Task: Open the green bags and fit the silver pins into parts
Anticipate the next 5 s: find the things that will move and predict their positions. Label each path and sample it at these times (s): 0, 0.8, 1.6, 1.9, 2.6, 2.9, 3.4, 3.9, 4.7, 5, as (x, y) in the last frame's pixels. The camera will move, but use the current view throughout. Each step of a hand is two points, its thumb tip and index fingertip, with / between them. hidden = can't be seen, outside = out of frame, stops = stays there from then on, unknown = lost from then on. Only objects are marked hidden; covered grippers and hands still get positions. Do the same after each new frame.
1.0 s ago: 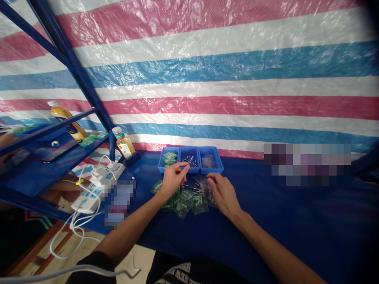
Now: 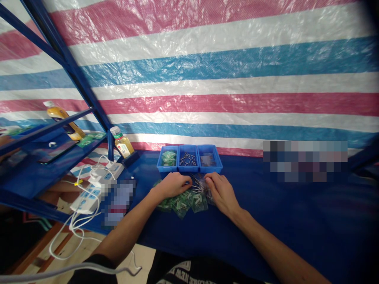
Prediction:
left hand: (191, 186)/(190, 185) (194, 183)/(193, 182) (198, 187)/(198, 188) (197, 187)/(198, 188) (196, 187)/(196, 189) (196, 187)/(196, 189) (196, 188)/(196, 189) (196, 187)/(196, 189) (197, 186)/(196, 187) (196, 185)/(196, 186)
right hand: (208, 179)/(204, 182) (202, 185)/(199, 187) (202, 186)/(200, 188) (202, 186)/(200, 188) (202, 187)/(199, 188) (202, 186)/(200, 189) (203, 187)/(200, 189) (202, 186)/(201, 189) (205, 182)/(204, 187) (207, 179)/(208, 187)

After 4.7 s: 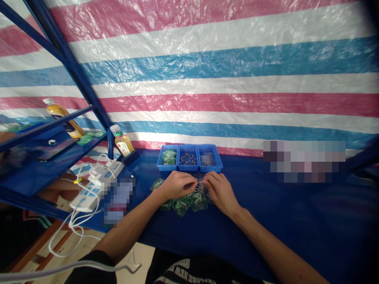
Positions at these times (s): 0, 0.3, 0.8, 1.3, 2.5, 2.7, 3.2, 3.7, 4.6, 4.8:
small green plastic bag: (200, 204) (200, 204) (200, 204) (200, 203) (200, 205) (200, 204) (200, 187) (200, 185) (199, 183) (198, 181)
left hand: (196, 185)/(196, 186) (196, 184)/(196, 185) (188, 172)/(189, 168) (189, 180)/(189, 180) (192, 182)/(191, 181) (193, 181)/(191, 181) (196, 185)/(197, 182) stops
right hand: (205, 181)/(204, 186) (207, 178)/(208, 186) (206, 180)/(205, 187) (193, 211)/(194, 200) (197, 210)/(195, 203) (196, 206)/(197, 205) (205, 184)/(203, 186) (202, 186)/(200, 186) (200, 187)/(201, 184) (203, 185)/(205, 187)

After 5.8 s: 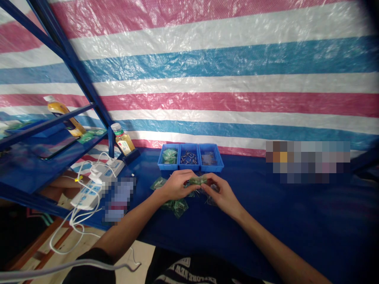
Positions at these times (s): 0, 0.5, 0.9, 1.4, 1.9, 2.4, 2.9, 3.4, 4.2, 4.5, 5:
small green plastic bag: (197, 181) (197, 181) (197, 181) (201, 177) (201, 179) (170, 156) stops
small green plastic bag: hidden hidden hidden hidden hidden (187, 190) (187, 190) (188, 189) (189, 184) (194, 182) (198, 183)
left hand: (201, 188)/(198, 185) (202, 188)/(200, 185) (202, 190)/(195, 189) (199, 183)/(198, 175) (195, 179)/(203, 175) (166, 155)/(167, 150) (171, 158)/(171, 161) (192, 194)/(188, 185) (197, 192)/(191, 184) (200, 188)/(195, 181) (203, 190)/(199, 185)
right hand: (202, 185)/(201, 183) (203, 185)/(204, 189) (202, 186)/(202, 190) (205, 182)/(206, 174) (206, 181)/(204, 175) (208, 179)/(205, 173) (203, 184)/(202, 187) (202, 187)/(199, 190) (197, 191)/(197, 190) (203, 184)/(201, 188) (204, 186)/(203, 187)

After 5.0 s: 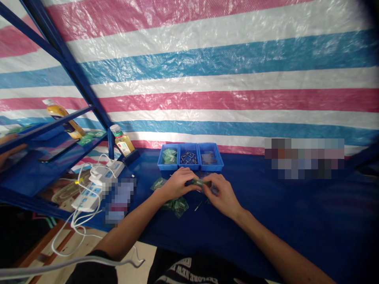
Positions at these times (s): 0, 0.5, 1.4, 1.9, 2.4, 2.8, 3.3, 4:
left hand: (202, 190)/(199, 185) (201, 188)/(200, 186) (201, 190)/(199, 173) (198, 182)/(202, 181) (198, 181)/(200, 172) (199, 182)/(201, 175) (195, 179)/(202, 179) (200, 186)/(194, 184)
right hand: (204, 186)/(203, 187) (204, 186)/(204, 187) (204, 183)/(205, 186) (210, 178)/(207, 175) (204, 181)/(209, 190) (202, 183)/(205, 187) (204, 182)/(205, 173) (204, 186)/(208, 194)

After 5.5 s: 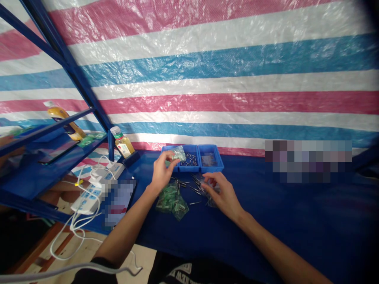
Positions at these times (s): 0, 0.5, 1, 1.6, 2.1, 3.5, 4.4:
small green plastic bag: (178, 155) (171, 156) stops
left hand: (178, 161)/(174, 155) (175, 161)/(174, 164) (182, 165)/(184, 163) (199, 188)/(199, 186) stops
right hand: (204, 185)/(203, 178) (202, 189)/(198, 191) (196, 202)/(196, 204) (200, 191)/(200, 194) (202, 190)/(201, 190) (204, 187)/(201, 188) (205, 186)/(201, 187)

